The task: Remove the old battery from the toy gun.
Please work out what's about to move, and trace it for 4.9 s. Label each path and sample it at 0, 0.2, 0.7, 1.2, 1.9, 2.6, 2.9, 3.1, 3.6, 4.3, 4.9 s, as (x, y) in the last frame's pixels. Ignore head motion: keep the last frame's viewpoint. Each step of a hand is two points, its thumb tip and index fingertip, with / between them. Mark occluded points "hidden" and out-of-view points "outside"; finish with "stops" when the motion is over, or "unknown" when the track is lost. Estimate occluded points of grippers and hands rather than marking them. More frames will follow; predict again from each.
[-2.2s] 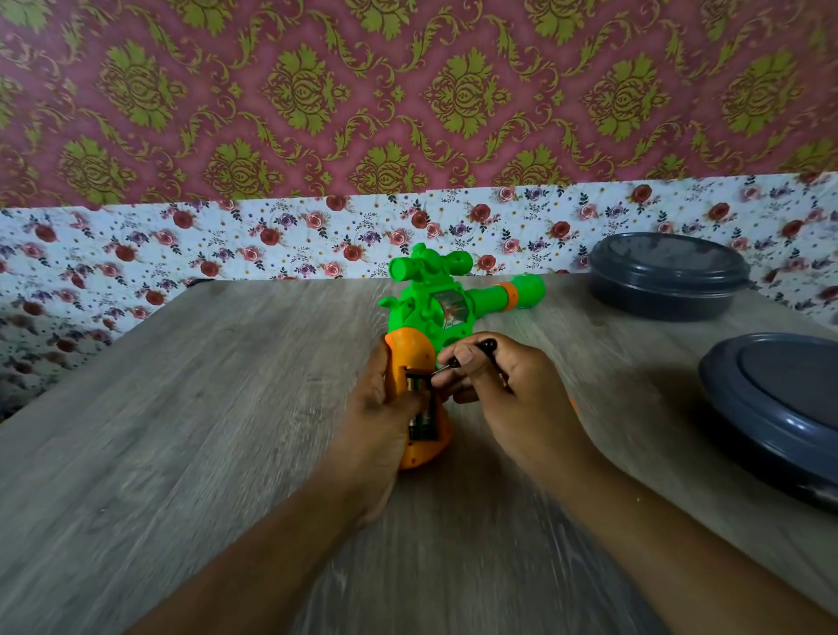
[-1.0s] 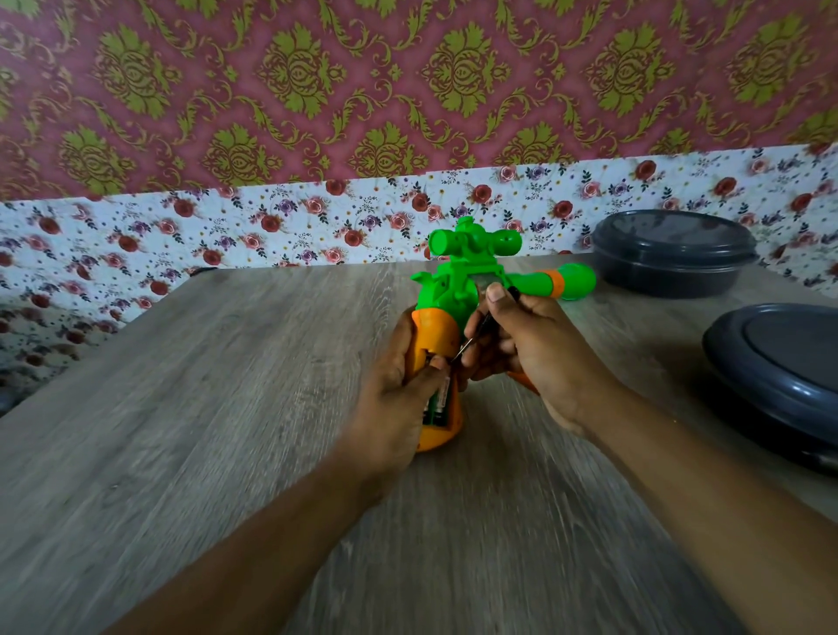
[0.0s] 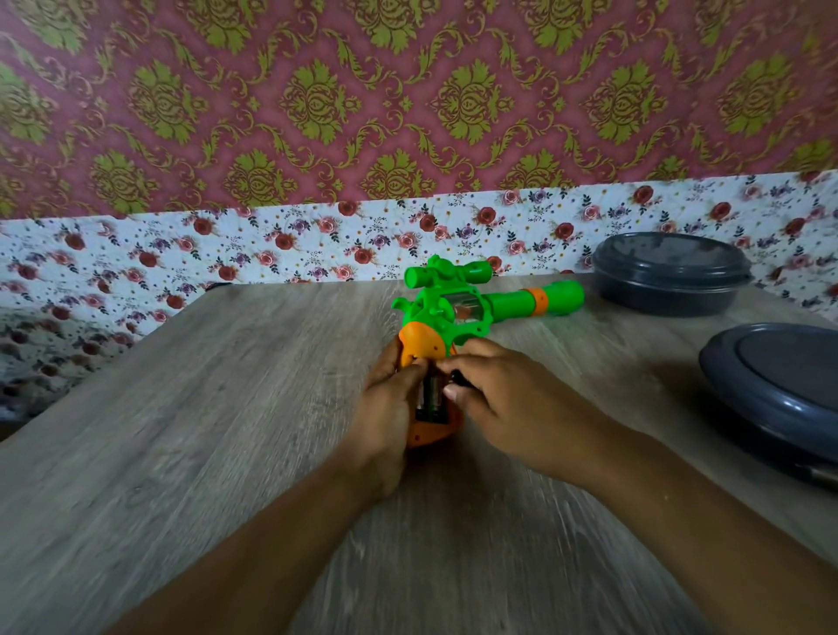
small black screwdriver: (460, 378) (459, 377) (476, 340) (474, 347) (464, 357) (480, 339) (480, 336) (486, 332) (509, 332) (477, 364) (609, 333)
AA battery: (439, 395) (439, 395) (439, 395) (439, 395) (439, 395) (439, 395) (449, 404) (449, 395) (445, 390) (450, 391) (586, 372)
left hand: (429, 359)/(450, 328) (430, 359)/(452, 330) (426, 358)/(441, 328) (428, 358)/(443, 327) (430, 357)/(446, 329) (445, 361)/(452, 320) (446, 361)/(460, 327) (437, 360)/(451, 334) (433, 358)/(443, 327) (434, 361)/(453, 338) (427, 360)/(441, 338)
right hand: (436, 378)/(425, 355) (435, 380)/(426, 373) (464, 333)/(451, 332) (462, 343)/(447, 347) (461, 357)/(433, 358) (478, 311)/(472, 326) (480, 309)/(474, 326) (485, 301)/(478, 319) (482, 309)/(475, 325) (447, 360)/(440, 358) (591, 346)/(606, 361)

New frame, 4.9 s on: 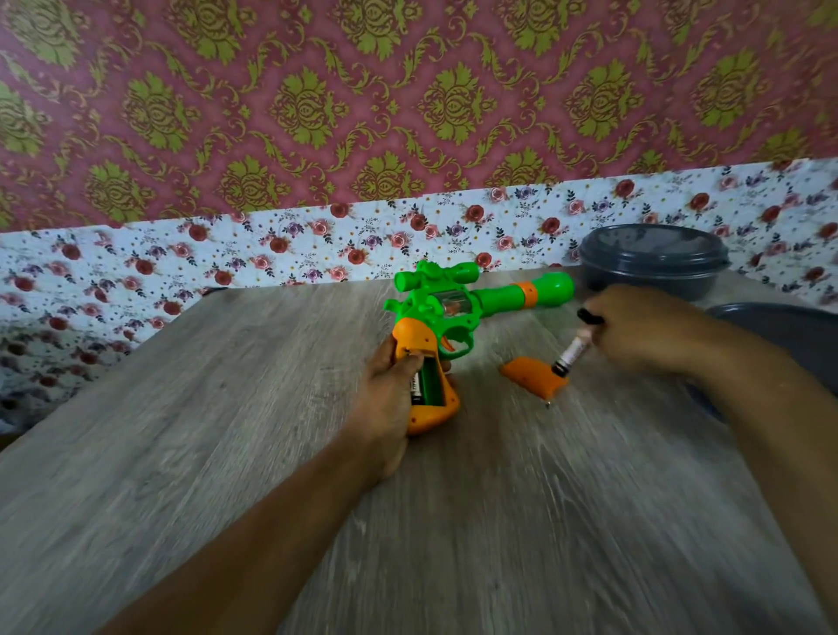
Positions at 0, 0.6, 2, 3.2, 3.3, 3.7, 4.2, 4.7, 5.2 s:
small black screwdriver: (591, 317) (586, 349) (451, 336) (492, 317) (503, 320) (471, 344) (614, 330) (608, 326) (447, 333)
AA battery: (571, 355) (577, 387) (568, 384) stops
AA battery: (418, 385) (418, 385) (418, 385) (418, 385) (418, 385) (430, 377) (603, 378) (582, 387) (582, 387)
left hand: (419, 349)/(432, 328) (418, 350)/(427, 327) (395, 329)/(432, 331) (429, 346)/(437, 330) (430, 347)/(437, 331) (428, 327)/(445, 335) (402, 325)/(426, 330) stops
right hand: (574, 330)/(588, 343) (577, 356)/(588, 355) (443, 333)/(431, 333) (489, 294)/(478, 304) (484, 310)/(475, 318) (433, 357)/(436, 355) (599, 357)/(619, 357) (600, 341)/(614, 361) (449, 325)/(435, 328)

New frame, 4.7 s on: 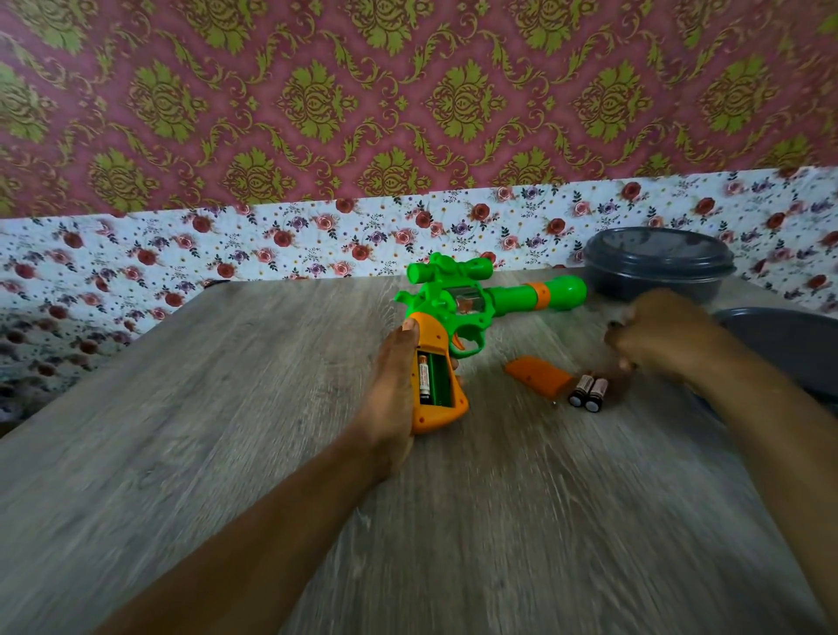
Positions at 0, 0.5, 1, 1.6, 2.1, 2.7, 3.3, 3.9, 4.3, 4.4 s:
small black screwdriver: (615, 327) (456, 330) (451, 336) (457, 335) (485, 333) (466, 362) (478, 364) (473, 372) (478, 361) (481, 355)
AA battery: (424, 378) (424, 378) (424, 378) (424, 378) (424, 378) (424, 378) (434, 385) (431, 383) (436, 386) (440, 390)
left hand: (411, 324)/(438, 330) (407, 321)/(443, 330) (407, 319)/(448, 335) (433, 321)/(460, 339) (434, 336)/(445, 324) (410, 320)/(449, 338) (411, 323)/(446, 342) (407, 321)/(448, 338) stops
right hand: (607, 342)/(620, 362) (458, 321)/(445, 324) (455, 325)/(439, 325) (455, 327)/(444, 335) (498, 288)/(482, 319) (443, 364)/(417, 349) (435, 382)/(447, 379) (448, 382)/(419, 353) (439, 372)/(438, 359) (436, 367)/(444, 367)

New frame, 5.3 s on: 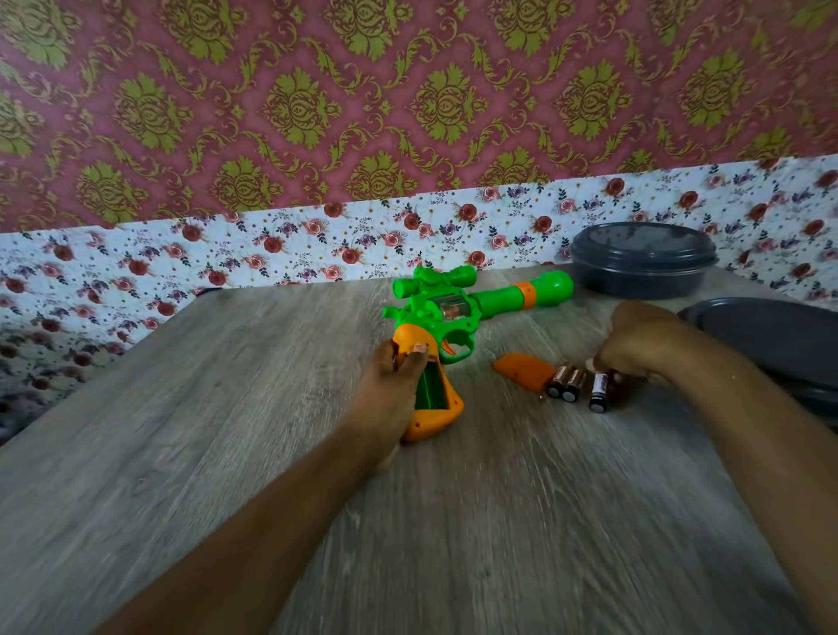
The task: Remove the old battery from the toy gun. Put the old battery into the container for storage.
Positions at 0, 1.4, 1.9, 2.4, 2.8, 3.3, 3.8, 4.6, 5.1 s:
green and orange toy gun: (441, 316) (445, 335) stops
small black screwdriver: hidden (527, 454) (549, 463) stops
round translucent gray container: (642, 278) (642, 278) (642, 278) (642, 269) (657, 250) (374, 327) (217, 476) (249, 464) (232, 451)
round gray container lid: (643, 245) (643, 245) (643, 245) (640, 233) (659, 211) (368, 254) (216, 413) (246, 403) (240, 397)
left hand: (424, 340)/(430, 345) (425, 351)/(395, 349) (590, 258)/(576, 242) (634, 256)/(629, 259) (644, 259)/(631, 228) (418, 352)/(209, 232) (188, 550)/(82, 393) (179, 544)/(78, 402) (193, 534)/(65, 391)
right hand: (587, 366)/(605, 363) (499, 420)/(504, 426) (702, 243)/(701, 242) (690, 261)/(659, 250) (698, 239)/(673, 215) (469, 320)/(443, 287) (264, 535)/(229, 479) (264, 504)/(266, 411) (229, 487)/(235, 403)

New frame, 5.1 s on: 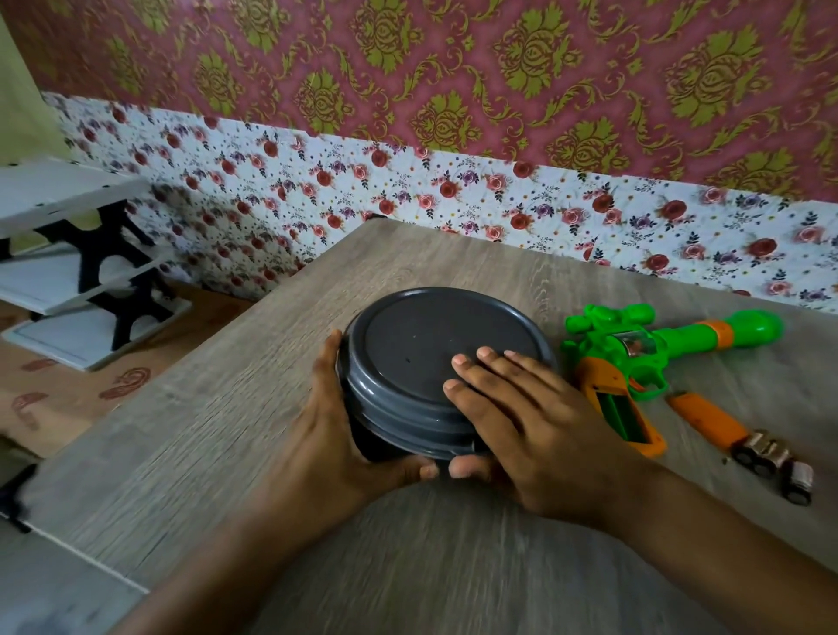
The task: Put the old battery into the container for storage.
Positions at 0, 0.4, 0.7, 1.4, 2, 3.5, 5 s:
AA battery: (750, 448) (750, 448) (750, 448) (750, 448) (750, 448) (579, 367) (436, 410)
AA battery: (771, 457) (771, 457) (771, 457) (771, 457) (771, 457) (734, 408) (473, 409)
AA battery: (799, 481) (799, 481) (799, 481) (799, 481) (799, 481) (776, 421) (520, 415)
round gray container lid: (446, 357) (436, 310) (440, 308) (448, 292) stops
left hand: (437, 484)/(336, 315) (428, 487)/(324, 309) (429, 483)/(315, 314) (421, 573)/(333, 345) (812, 491)/(821, 345) (595, 419)/(620, 338) (408, 317)/(396, 266)
right hand: (447, 444)/(457, 369) (460, 332)/(471, 298) (427, 348)/(436, 296) (622, 365)/(610, 318) (793, 455)/(813, 388) (679, 429)/(689, 381) (509, 316)/(522, 285)

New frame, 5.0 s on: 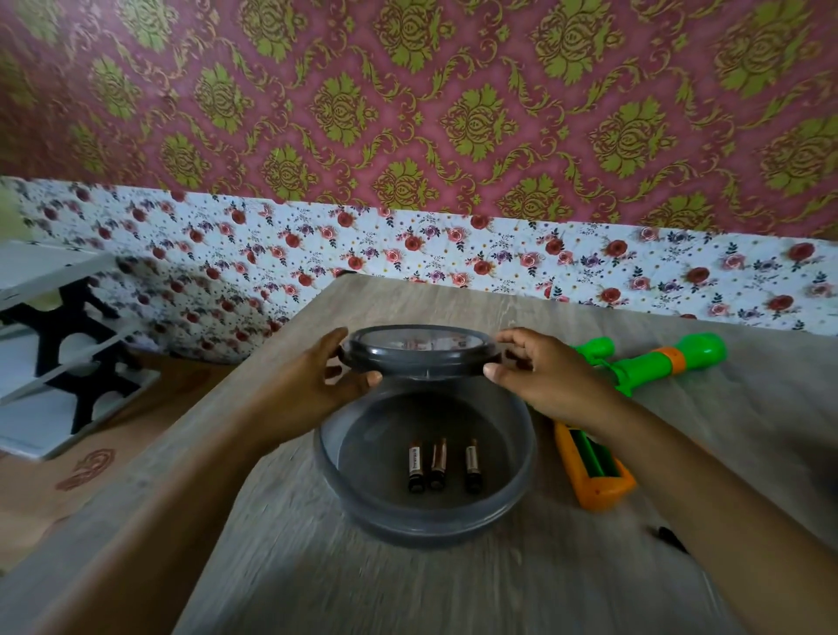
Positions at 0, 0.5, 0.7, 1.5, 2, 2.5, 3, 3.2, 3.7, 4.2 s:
round translucent gray container: (426, 454) (426, 454) (426, 454) (426, 454) (426, 454) (427, 484) (432, 483) (432, 481) (448, 457) (752, 400)
round gray container lid: (420, 348) (429, 387) (426, 409) (416, 418) (421, 420) (427, 418) (430, 423) (430, 420) (442, 387) (749, 331)
left hand: (384, 376)/(368, 327) (373, 432)/(358, 370) (375, 479)/(337, 391) (384, 526)/(383, 422) (379, 516)/(380, 431) (354, 351)/(368, 387) (359, 364)/(355, 368) (360, 364)/(363, 367) (361, 334)/(380, 350) (637, 282)/(640, 293)
right hand: (479, 365)/(488, 333) (517, 429)/(512, 383) (524, 455)/(512, 413) (445, 547)/(445, 402) (440, 523)/(471, 420) (442, 351)/(458, 336) (451, 337)/(475, 355) (452, 338)/(474, 360) (495, 333)/(528, 366) outside

